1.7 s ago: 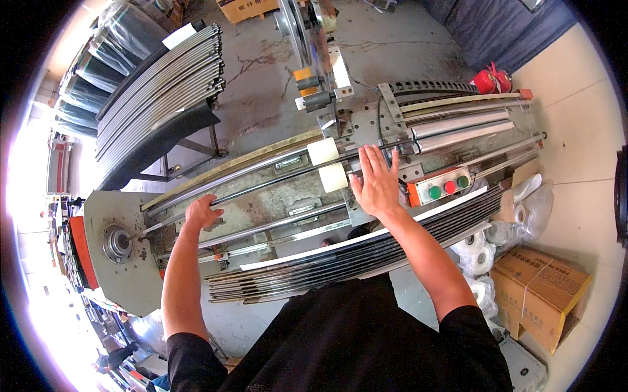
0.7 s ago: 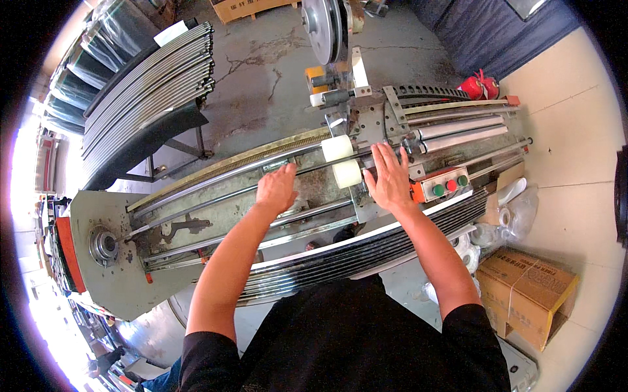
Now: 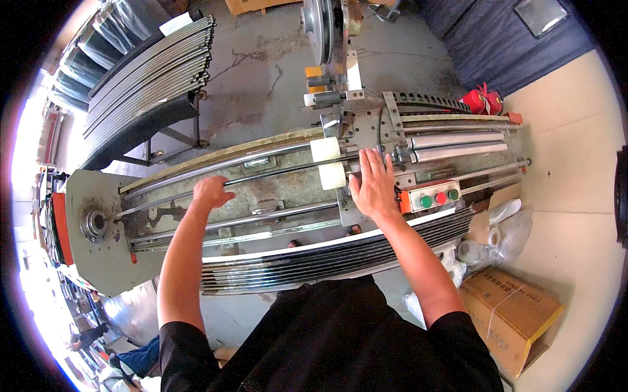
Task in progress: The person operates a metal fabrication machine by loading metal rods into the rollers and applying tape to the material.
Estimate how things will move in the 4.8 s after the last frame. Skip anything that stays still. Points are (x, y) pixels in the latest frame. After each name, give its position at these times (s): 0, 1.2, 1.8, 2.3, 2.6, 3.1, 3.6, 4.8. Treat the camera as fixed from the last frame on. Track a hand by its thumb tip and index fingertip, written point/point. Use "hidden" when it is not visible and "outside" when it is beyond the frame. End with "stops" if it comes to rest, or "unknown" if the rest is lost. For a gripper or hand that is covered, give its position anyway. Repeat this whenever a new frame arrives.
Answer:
long dark wrapped metal rod: (280, 171) (266, 182) (264, 177) (263, 175) (265, 173) (267, 173) (262, 174) (255, 177)
strip of clear wrapping tape: hidden (329, 127) (331, 122) (340, 157) (347, 193) hidden hidden hidden
small piece of adhesive tape: hidden hidden hidden hidden hidden hidden (372, 194) (327, 170)
left hand: (234, 197)/(228, 183) (251, 193)/(244, 178) (320, 182)/(314, 168) (322, 181)/(315, 164) (320, 179)/(312, 161) (315, 175)/(308, 145) (324, 163)/(315, 134) (327, 162)/(325, 164)
right hand: (353, 176)/(365, 151) (322, 134)/(331, 142) (328, 124)/(331, 131) (349, 164)/(342, 172) (355, 205)/(347, 213) (381, 202)/(374, 190) (377, 200)/(376, 189) (327, 174)/(336, 172)

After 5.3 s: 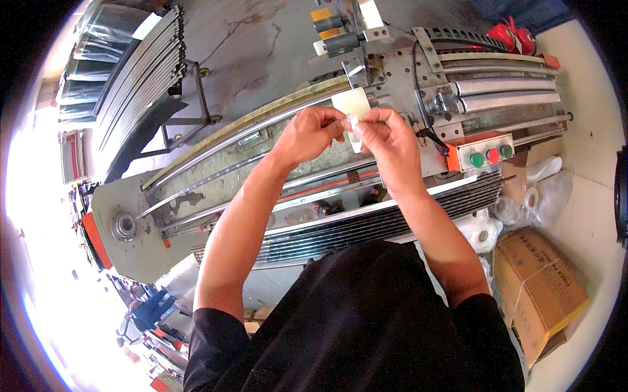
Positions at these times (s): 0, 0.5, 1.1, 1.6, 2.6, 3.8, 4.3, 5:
long dark wrapped metal rod: (255, 159) (255, 159) (255, 159) (260, 157) (278, 150) (253, 164) (301, 233) (335, 242)
small piece of adhesive tape: (353, 127) (362, 151) (361, 161) (363, 135) hidden hidden hidden hidden
left hand: (345, 125)/(344, 131) (346, 122)/(337, 124) (347, 125)/(338, 124) (347, 124)/(341, 118) (348, 129)/(341, 125) (184, 177)/(178, 185) (271, 212)/(277, 210) (334, 231)/(341, 232)
right hand: (359, 124)/(361, 119) (379, 135)/(371, 142) (377, 142)/(371, 153) (371, 116)/(359, 113) (412, 162)/(416, 151) (313, 135)/(310, 140) (494, 146)/(483, 140) (488, 182)/(484, 182)

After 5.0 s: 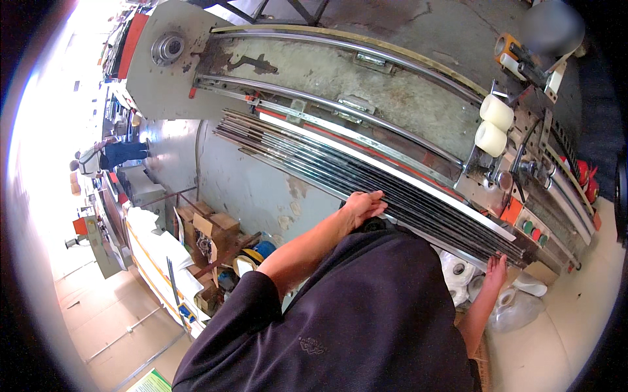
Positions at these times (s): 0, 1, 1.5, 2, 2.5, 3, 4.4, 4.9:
long dark wrapped metal rod: (373, 201) (425, 232) (468, 243) (429, 227) (422, 227) (409, 227) hidden hidden
left hand: (380, 191)/(383, 197) (334, 196)/(338, 179) (370, 220)/(370, 202) (395, 219)/(390, 205) (398, 214)/(394, 201) (403, 214)/(399, 204) (257, 142)/(248, 139) (239, 120)/(228, 117)
right hand: (505, 255)/(501, 253) (533, 260)/(536, 258) (566, 235)/(569, 237) (570, 232)/(571, 236) (570, 229)/(570, 234) (566, 228)/(566, 234) (489, 224)/(494, 219) (371, 192)/(374, 183)

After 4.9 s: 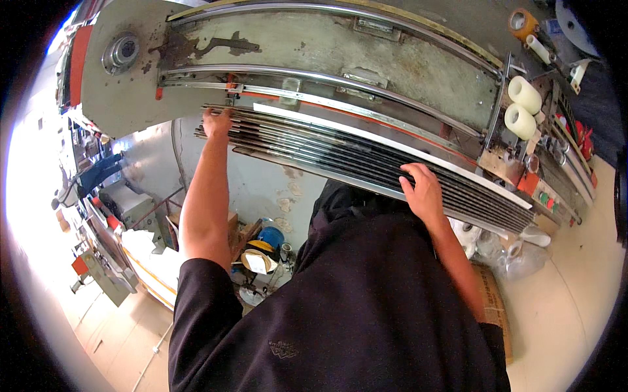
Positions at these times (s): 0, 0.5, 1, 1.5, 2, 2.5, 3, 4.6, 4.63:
long black metal rod with bare steel end: (378, 168) (360, 150) (409, 186) (536, 165) (542, 145) (541, 134) (548, 136) (542, 152) (542, 152)
strip of clear wrapping tape: hidden hidden hidden hidden hidden hidden (508, 76) (511, 96) (511, 96)
left hand: (228, 111)/(214, 109) (223, 111)/(225, 111) (204, 125)/(213, 122) (315, 80)/(323, 89) (374, 40)/(376, 49) (389, 19)/(377, 12) (517, 78)/(506, 77) (511, 121)/(503, 118) (512, 121)/(503, 117)
right hand: (403, 178)/(405, 168) (377, 165)/(379, 151) (381, 182)/(389, 176) (530, 165)/(541, 159) (543, 148)/(551, 141) (536, 133)/(544, 126) (540, 135)/(547, 130) (535, 155)/(545, 147) (535, 155)/(544, 146)

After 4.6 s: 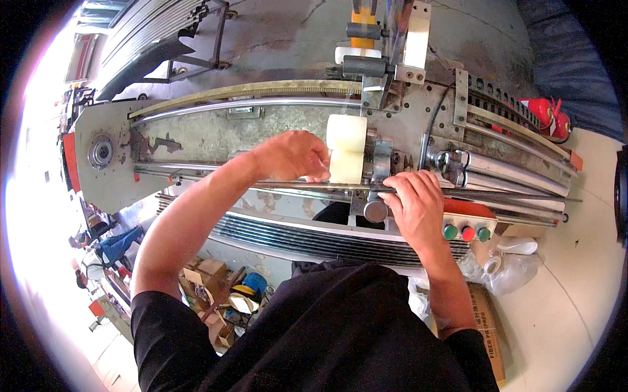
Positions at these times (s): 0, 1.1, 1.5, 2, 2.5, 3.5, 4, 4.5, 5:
long black metal rod with bare steel end: (392, 189) (387, 177) (391, 177) (391, 183) (393, 175) (403, 158) (415, 158) (436, 156) (418, 152)
strip of clear wrapping tape: (339, 137) (341, 141) (347, 135) (350, 115) (350, 115) hidden hidden hidden hidden
left hand: (326, 173)/(324, 170) (334, 185)/(330, 167) (330, 176)/(330, 138) (320, 184)/(333, 135) (313, 171)/(307, 148) (315, 153)/(308, 147) (330, 171)/(335, 130) (345, 178)/(352, 141) (346, 176)/(354, 140)
right hand: (384, 196)/(391, 182) (378, 184)/(384, 170) (378, 184)/(384, 170) (376, 185)/(383, 170) (377, 178)/(386, 168) unknown

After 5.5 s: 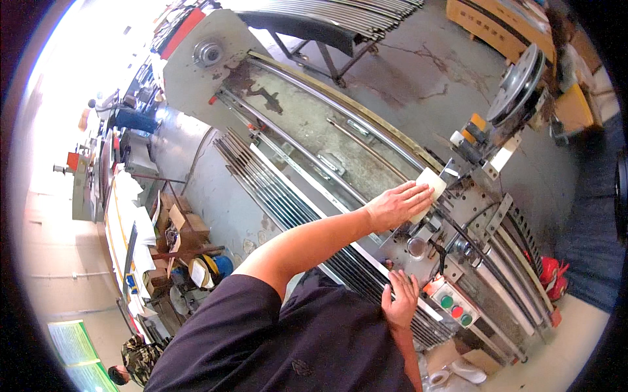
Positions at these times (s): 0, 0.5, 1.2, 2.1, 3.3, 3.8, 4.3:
long black metal rod with bare steel end: (449, 221) (396, 176) (299, 109) (278, 92) (283, 95) (278, 93) (277, 91)
sliding machine carriage with white rollers and control box: (453, 218) (413, 184) (322, 128) (269, 94) (275, 92) stops
left hand: (411, 214)/(432, 197) (365, 175)/(382, 159) (281, 110)/(292, 98) (235, 84)/(245, 69) (237, 77)/(245, 67) stops
right hand: (388, 286)/(391, 273) (334, 225)/(334, 216) (243, 146)/(249, 137) (377, 149)/(402, 159) (422, 184)/(445, 191) (413, 181)/(438, 188) (394, 172)/(419, 176)

